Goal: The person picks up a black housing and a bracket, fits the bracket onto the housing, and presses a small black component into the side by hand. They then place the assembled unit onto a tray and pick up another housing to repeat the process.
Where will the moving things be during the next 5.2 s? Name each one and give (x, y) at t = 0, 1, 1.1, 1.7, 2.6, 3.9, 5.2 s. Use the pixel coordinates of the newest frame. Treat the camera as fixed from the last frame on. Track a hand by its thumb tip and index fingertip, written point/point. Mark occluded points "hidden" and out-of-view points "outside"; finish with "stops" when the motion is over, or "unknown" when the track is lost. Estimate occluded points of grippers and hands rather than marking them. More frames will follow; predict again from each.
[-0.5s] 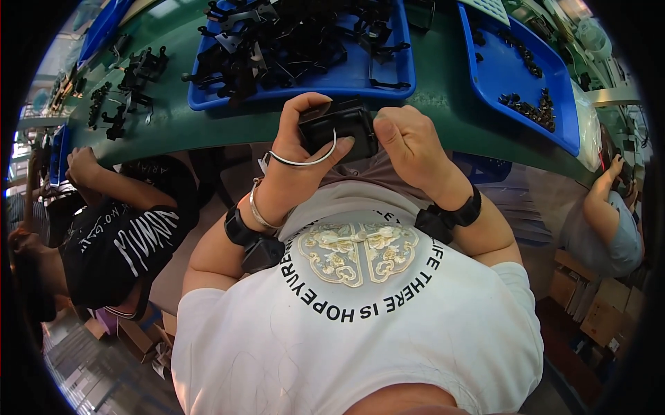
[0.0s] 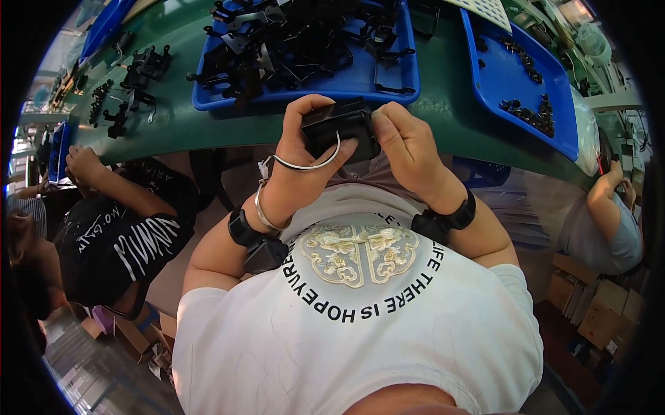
black housing with bracket and white cable: (341, 132) (328, 116) (329, 115) (332, 108) (329, 98) (336, 104) (377, 131)
left hand: (353, 148)/(330, 103) (329, 133)/(316, 93) (329, 132)/(317, 93) (326, 126)/(314, 85) (316, 123)/(317, 80) (320, 126)/(325, 79) (343, 114)/(356, 93)
right hand: (384, 109)/(382, 130) (357, 157)/(359, 94) (362, 153)/(365, 90) (358, 151)/(353, 92) (369, 142)/(360, 82) (373, 140)/(372, 84) (411, 137)/(400, 100)

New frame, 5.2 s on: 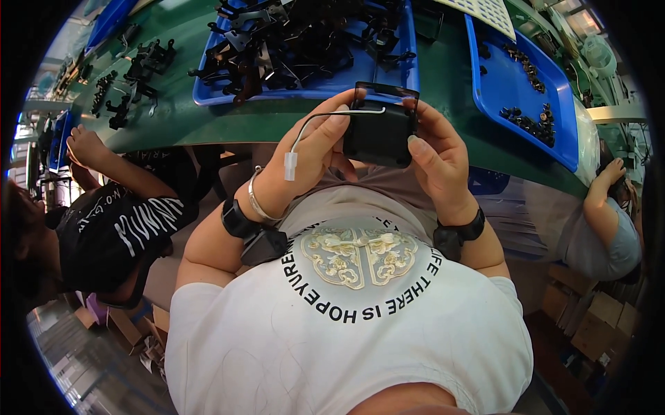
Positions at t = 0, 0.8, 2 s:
black housing with bracket and white cable: (379, 132) (375, 128) (531, 31)
left hand: (347, 115)/(360, 94) (339, 107)/(349, 84) (328, 155)/(332, 152)
right hand: (413, 140)/(404, 102) (411, 127)/(395, 99) (521, 13)/(527, 23)

